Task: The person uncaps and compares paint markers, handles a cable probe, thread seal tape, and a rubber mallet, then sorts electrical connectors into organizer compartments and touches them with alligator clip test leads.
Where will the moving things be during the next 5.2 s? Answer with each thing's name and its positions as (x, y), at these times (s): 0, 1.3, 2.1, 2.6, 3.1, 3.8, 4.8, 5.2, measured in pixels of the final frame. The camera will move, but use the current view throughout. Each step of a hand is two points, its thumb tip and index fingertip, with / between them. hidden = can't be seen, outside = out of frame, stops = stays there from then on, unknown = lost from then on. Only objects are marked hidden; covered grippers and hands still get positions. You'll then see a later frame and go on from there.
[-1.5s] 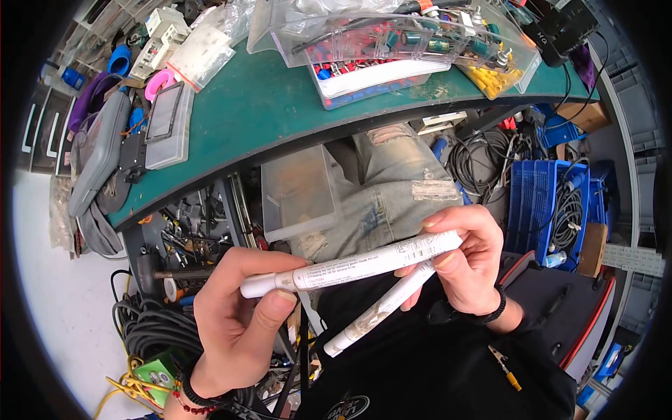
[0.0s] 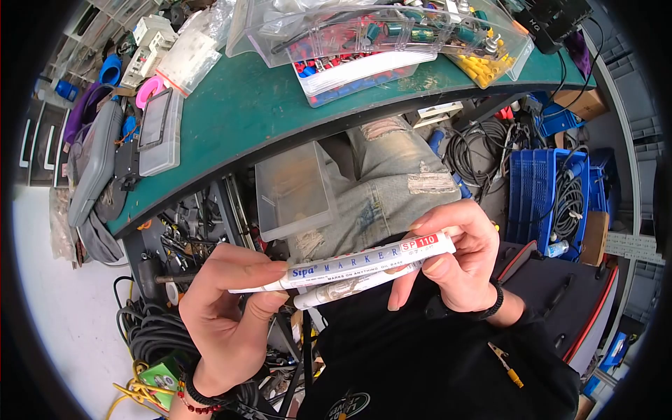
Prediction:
white paint marker: (352, 264) (344, 257) (350, 255) (346, 263) (344, 265) (317, 235) (303, 237) (303, 238)
stained white paint marker: hidden (364, 283) (368, 279) (366, 277) (366, 278) (351, 261) (341, 258) (339, 253)
left hand: (288, 294)/(272, 272) (290, 291)/(281, 270) (294, 288)/(281, 274) (287, 291)/(282, 288) (287, 286)/(266, 266) (267, 266)/(278, 247) (251, 262)/(256, 241) (253, 260)/(254, 238)

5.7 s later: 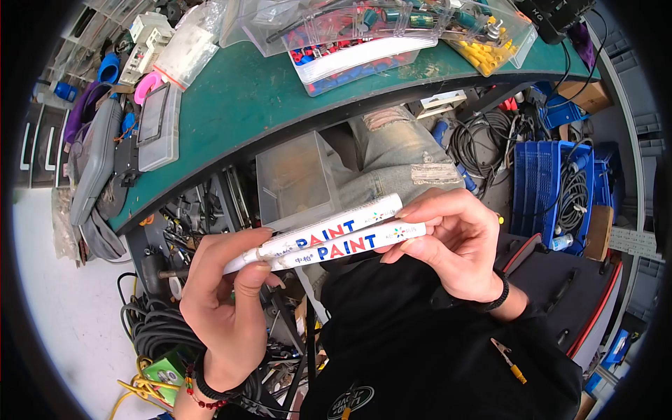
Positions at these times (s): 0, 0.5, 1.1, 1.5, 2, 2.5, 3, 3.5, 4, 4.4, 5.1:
left hand: (260, 257)/(261, 233) (266, 263)/(273, 240) (262, 265)/(270, 238) (258, 263)/(265, 235) (256, 263)/(259, 234) (256, 263)/(259, 234) (258, 265)/(261, 238) stops
right hand: (409, 247)/(406, 210) (424, 234)/(423, 217) (417, 236)/(419, 226) (410, 244)/(410, 213) (405, 251)/(397, 221) (402, 250)/(399, 222) (396, 259)/(394, 227) (394, 267)/(393, 229) (395, 264)/(393, 229) (396, 262)/(392, 226) (398, 268)/(397, 229)

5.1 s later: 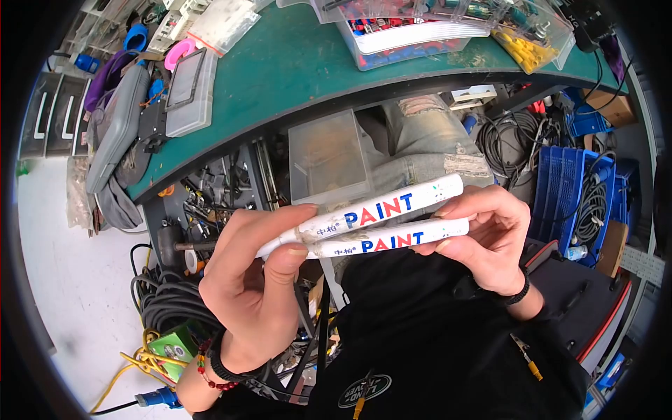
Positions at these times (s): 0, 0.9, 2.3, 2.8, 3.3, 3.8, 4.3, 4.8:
stained white paint marker: (387, 239) (386, 239) (390, 242) (389, 242) (390, 241) (391, 240) (384, 248) (382, 253)

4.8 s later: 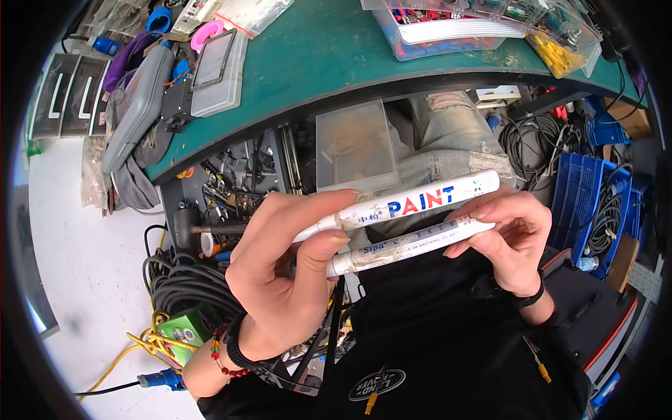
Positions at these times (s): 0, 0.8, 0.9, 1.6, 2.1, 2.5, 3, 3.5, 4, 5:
white paint marker: (401, 206) (397, 206) (395, 206) (400, 207) (397, 207) (401, 200) (403, 197) (405, 200) (414, 213) (370, 231)
stained white paint marker: (413, 245) (410, 247) (410, 247) (414, 261) (401, 275) (463, 233) (506, 197) (496, 200) (490, 199) (483, 210)
left hand: (336, 228)/(338, 197) (340, 229)/(337, 197) (339, 228)/(336, 196) (357, 222)/(362, 200) (361, 219)/(370, 204) (350, 222)/(362, 197) (346, 221)/(362, 194) (356, 224)/(359, 186) (370, 235)/(378, 207) (379, 240)/(386, 209)
right hand: (474, 238)/(475, 212) (471, 248)/(479, 214) (469, 250)/(482, 204) (460, 280)/(466, 237) (440, 296)/(449, 262) (545, 219)/(522, 186) (546, 149)/(528, 142) (561, 163)/(528, 140) (559, 164)/(526, 160) (559, 196)/(522, 179)

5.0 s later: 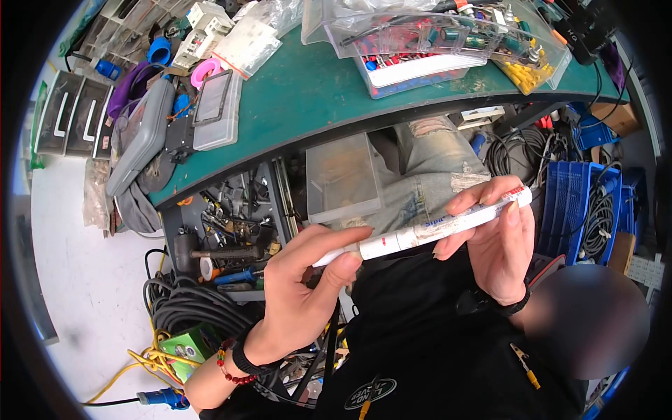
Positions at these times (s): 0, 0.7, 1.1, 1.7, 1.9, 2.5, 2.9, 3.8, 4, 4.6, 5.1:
white paint marker: (352, 250) (369, 217) (396, 229) outside outside (455, 11) (446, 6) stops
stained white paint marker: (449, 226) (457, 227) (433, 243) outside outside (472, 24) stops
black tapered probe with orange label: (411, 18) (411, 18) (411, 18) (411, 18) (411, 18) (411, 18) outside outside outside (426, 209) (398, 219)
left hand: (358, 257)/(364, 231) (324, 239)/(333, 212) (353, 264)/(365, 233) (332, 256)/(375, 258) (337, 255)/(376, 261) (350, 256)/(383, 269) (355, 260)/(383, 267) (355, 258)/(382, 266) (353, 257)/(380, 263) (285, 276)/(276, 210) (250, 251)/(250, 227)
right hand: (518, 207)/(484, 196) (497, 187)/(473, 152) (471, 205)/(439, 185) unknown

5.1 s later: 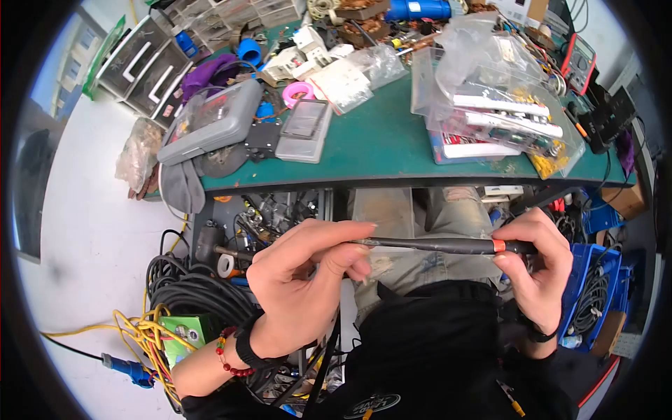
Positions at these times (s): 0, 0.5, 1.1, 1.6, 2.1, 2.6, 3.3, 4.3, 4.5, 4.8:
black tapered probe with orange label: (452, 246) (449, 257) (444, 261) (556, 257) (570, 258) (566, 260) (495, 284) (486, 266) (477, 262) (470, 260)
left hand: (352, 244)/(364, 226) (340, 230)/(344, 220) (343, 227)/(344, 224) (372, 237)/(383, 232) (371, 234)/(387, 245) (387, 245)/(393, 249) (420, 308)/(422, 299) (404, 275)/(394, 281) (388, 264)/(383, 271) (380, 260)/(377, 265)
right hand: (488, 258)/(503, 242) (516, 280)/(529, 250) (522, 287)/(532, 252) (631, 224)/(611, 248) (636, 235)/(621, 258) (633, 235)/(618, 258) (582, 223)/(565, 260) (588, 229)/(552, 244) (585, 230)/(539, 236) (581, 228)/(545, 233)

